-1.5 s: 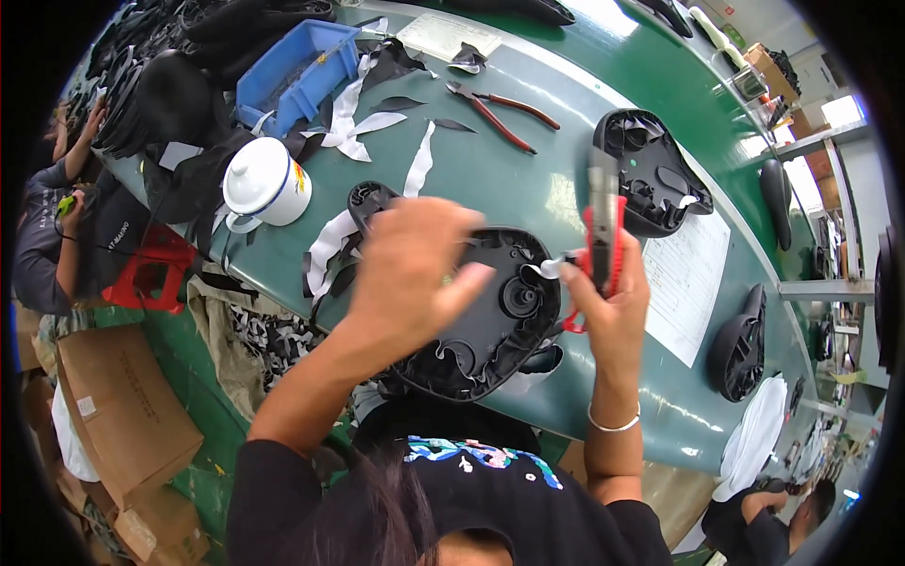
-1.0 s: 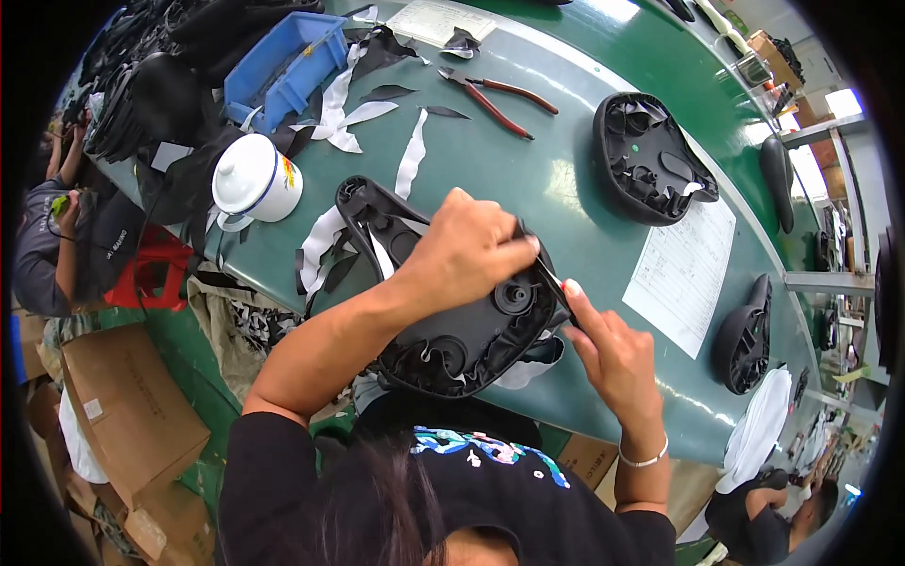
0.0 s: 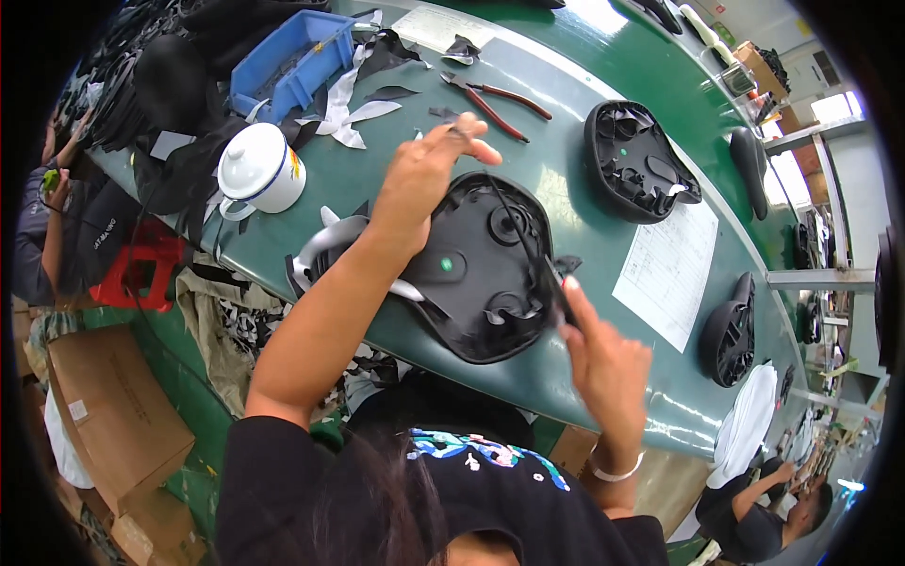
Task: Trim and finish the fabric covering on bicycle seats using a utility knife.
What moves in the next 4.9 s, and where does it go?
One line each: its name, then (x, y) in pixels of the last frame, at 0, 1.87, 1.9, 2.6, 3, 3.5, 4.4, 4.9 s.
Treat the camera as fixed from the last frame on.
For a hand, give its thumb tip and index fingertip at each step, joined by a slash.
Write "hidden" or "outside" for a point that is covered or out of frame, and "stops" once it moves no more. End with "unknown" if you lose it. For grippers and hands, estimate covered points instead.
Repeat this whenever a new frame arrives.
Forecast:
red utility knife: (563, 297) (685, 248) (680, 233) (612, 282) (560, 317) (577, 253) (554, 321) (554, 315)
black bicycle seat: (460, 269) (528, 11) outside hidden hidden hidden hidden hidden
black bicycle seat: (636, 161) (645, 168) (635, 160) (488, 249) (480, 255) (459, 290) (482, 282) (465, 259)
black and white fabric strip: (498, 195) (544, 376) stops
black and white fabric strip: hidden hidden hidden hidden hidden hidden (495, 226) (506, 202)
left hand: (460, 127)/(472, 168) (473, 152)/(478, 149) (488, 185)/(486, 175) (508, 177)/(495, 174) (483, 183)/(470, 182) (417, 222)/(401, 204) (492, 137)/(496, 190) (492, 136)/(486, 140)
right hand: (570, 330)/(573, 280) (664, 249)/(675, 246) (664, 234)/(674, 233) (592, 301)/(609, 261) (555, 352)/(566, 305) (569, 280)/(604, 234) (549, 352)/(570, 302) (570, 338)/(577, 290)

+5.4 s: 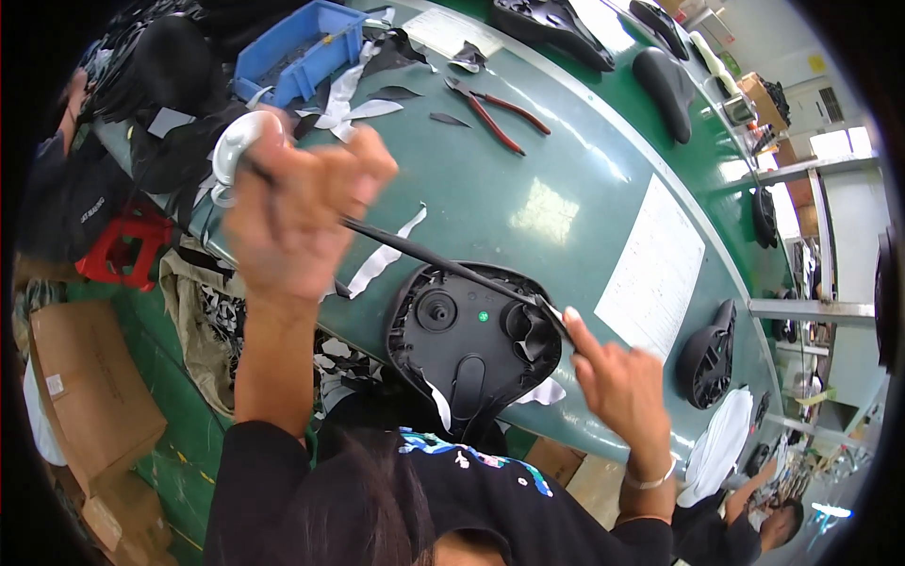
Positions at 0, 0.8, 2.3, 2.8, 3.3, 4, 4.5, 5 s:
red utility knife: (560, 323) (533, 416) (678, 152) (644, 304) (591, 304) (594, 255) (603, 316) (558, 355)
black bicycle seat: (472, 344) (511, 354) hidden hidden hidden hidden hidden hidden
black bicycle seat: (662, 88) (662, 88) (711, 40) (609, 190) (515, 259) (456, 296) (490, 320) (515, 314)
black and white fabric strip: (403, 246) (361, 142) (583, 286) stops
black and white fabric strip: hidden hidden hidden hidden hidden hidden (530, 304) (512, 285)
left hand: (249, 121)/(292, 232) (264, 71)/(297, 116) (571, 187)/(560, 152) (571, 179)/(544, 143) (521, 172)/(506, 177) (416, 229)/(390, 208) (541, 312)/(521, 303) (548, 223)/(534, 234)
right hand: (581, 361)/(568, 315) (523, 438)/(552, 402) (664, 143)/(660, 136) (624, 317)/(644, 292) (583, 328)/(575, 286) (564, 282)/(591, 248) (582, 336)/(608, 287) (551, 383)/(573, 338)

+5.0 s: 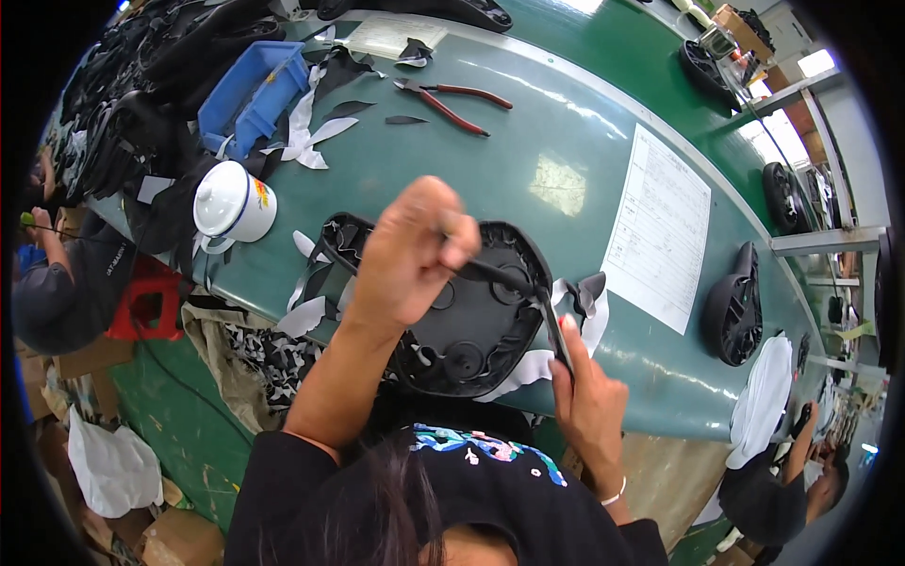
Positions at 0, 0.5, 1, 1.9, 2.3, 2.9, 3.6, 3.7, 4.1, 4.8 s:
red utility knife: (557, 337) (543, 312) (590, 302) (568, 388) (581, 297) (539, 365) (590, 292) (696, 220) (641, 72) (629, 92)
black bicycle seat: (460, 311) (447, 275) (475, 314) (482, 333) (464, 323) (450, 310) (457, 291) (469, 146) outside outside
black bicycle seat: (704, 74) (704, 74) (704, 74) (704, 74) (704, 74) (704, 74) (704, 74) (704, 74) (704, 74) outside
black and white fabric strip: (492, 275) (474, 191) (347, 247) (400, 180) (439, 168) (416, 158) stops
left hand: (491, 209)/(487, 221) (440, 121)/(450, 151) (145, 174)/(176, 265) (134, 93)/(168, 125) (426, 221)/(406, 190) (489, 338)/(492, 330) (435, 206)/(407, 222) (402, 88)/(408, 126) (538, 156)/(531, 157) (486, 110)/(505, 120)
right hand: (556, 366)/(568, 318) (554, 336)/(560, 289) (605, 336)/(587, 292) (551, 424)/(569, 379) (539, 324)/(595, 279) (539, 378)/(515, 352) (589, 312)/(593, 283) (678, 231)/(680, 215) (624, 73)/(628, 67) (614, 95)/(616, 92)

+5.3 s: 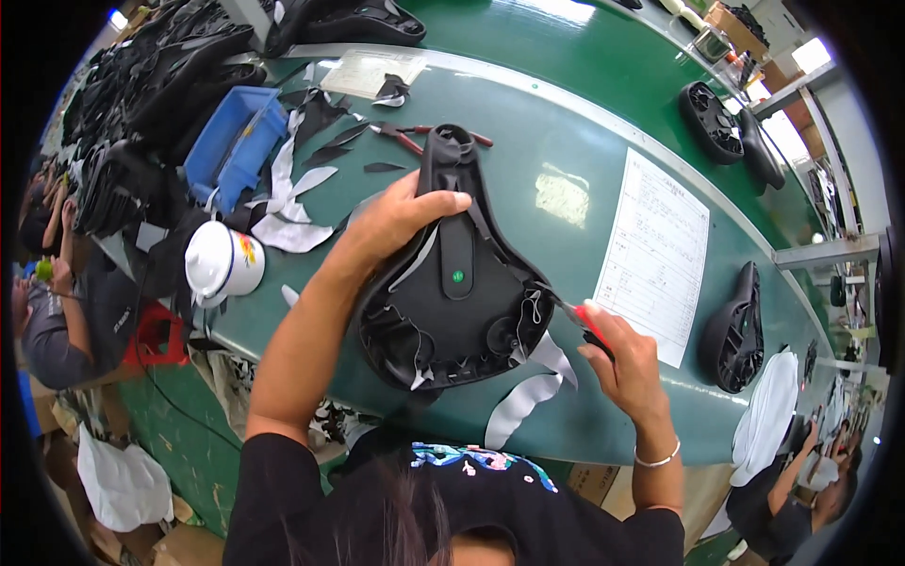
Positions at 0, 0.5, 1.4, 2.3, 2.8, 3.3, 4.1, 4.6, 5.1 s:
red utility knife: (587, 323) (532, 382) (572, 354) (530, 386) (561, 334) (560, 354) (564, 291) (529, 414) (519, 372)
black bicycle seat: (452, 283) (415, 334) (414, 408) (353, 416) (471, 376) (371, 413) (386, 366) (383, 362) (384, 339)
black and white fabric strip: hidden hidden (502, 317) (447, 264) (334, 326) (488, 305) (325, 271) stops
left hand: (466, 199)/(469, 193) (407, 238)/(411, 225) (494, 332)/(479, 331) (402, 191)/(418, 210) (156, 304)/(200, 349) (507, 251)/(506, 268) (509, 355)/(476, 360) (477, 352)/(465, 363) (465, 329)/(461, 345)
right hand: (583, 340)/(593, 294) (523, 405)/(540, 361) (558, 370)/(571, 327) (541, 402)/(541, 360) (583, 360)/(554, 323) (568, 386)/(553, 337) (546, 322)/(586, 269) (530, 438)/(531, 396) (529, 396)/(550, 354)

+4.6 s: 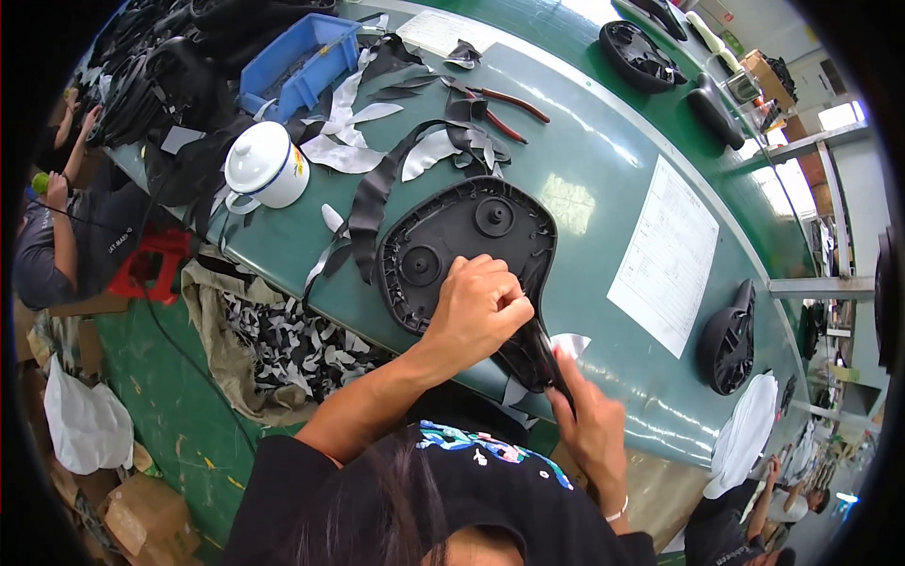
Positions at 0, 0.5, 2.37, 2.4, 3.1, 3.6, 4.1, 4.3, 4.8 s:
red utility knife: (554, 371) (553, 326) (705, 209) (703, 228) (620, 318) (609, 313) (570, 380) (556, 284) (577, 288)
black bicycle seat: (467, 262) (466, 240) hidden hidden hidden hidden hidden hidden hidden
black bicycle seat: (639, 55) (639, 55) (671, 49) (671, 62) (571, 278) (560, 282) (506, 297) (505, 311) (516, 318)
black bicycle seat: (714, 110) (714, 110) (693, 164) (694, 175) (670, 228) stops
left hand: (521, 296)/(507, 306) (518, 268)/(511, 283) (541, 59)/(536, 66) (531, 80)/(525, 85) (524, 203)/(520, 212) (529, 205)/(520, 209) (458, 232)/(453, 235) (440, 245)/(437, 241) (535, 300)/(518, 290)
right hand: (549, 398)/(561, 351) (557, 353)/(586, 311) (694, 189)/(701, 178) (687, 214)/(695, 200) (600, 332)/(615, 315) (598, 335)/(594, 299) (555, 390)/(593, 355) (551, 310)/(590, 264) (563, 326)/(599, 267)

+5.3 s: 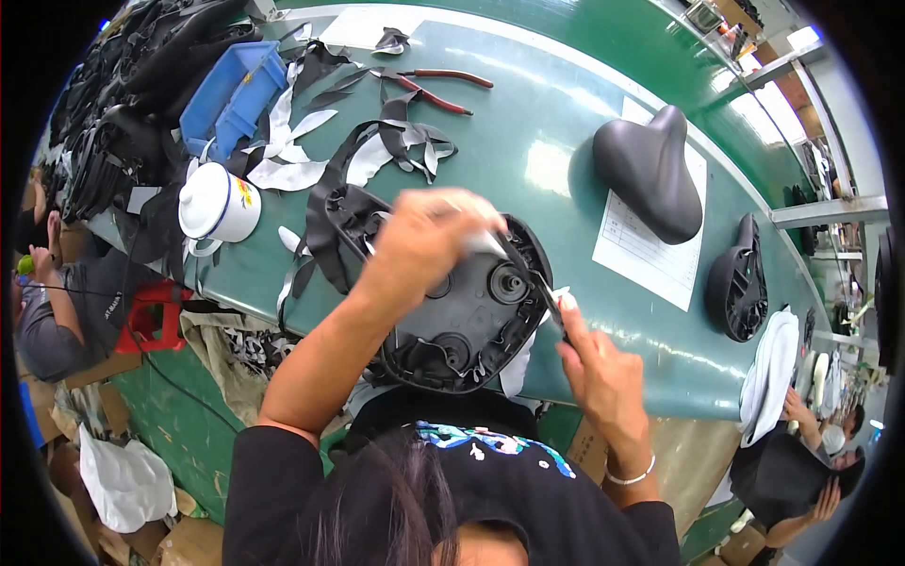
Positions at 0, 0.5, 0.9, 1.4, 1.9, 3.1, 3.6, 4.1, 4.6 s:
red utility knife: (554, 308) (551, 265) (553, 226) (578, 277) (557, 310) (580, 257) (639, 266) (686, 238) (573, 299)
black bicycle seat: (455, 304) (448, 259) (453, 286) (470, 299) (456, 324) (427, 261) (433, 174) outside outside
black bicycle seat: (651, 173) (651, 173) (651, 173) (651, 173) (651, 173) (651, 173) (651, 173) (640, 176) (418, 261)
black and white fabric strip: (492, 245) (490, 168) (388, 273) (465, 208) hidden (504, 351) (504, 351) (494, 354) (535, 386)
left hand: (478, 211)/(484, 229) (494, 165)/(481, 159) (355, 229)/(409, 286) (450, 210)/(439, 186) (131, 46)/(151, 41) (433, 304)/(364, 238) (339, 127)/(368, 129) (454, 392)/(483, 374) (393, 190)/(400, 179)
right hand: (562, 353)/(565, 301) (554, 304)/(562, 252) (583, 243)/(548, 204) (601, 311)/(585, 259) (568, 345)/(564, 289) (537, 289)/(586, 233) (619, 280)/(643, 251) (664, 233)/(682, 212) (548, 330)/(564, 278)

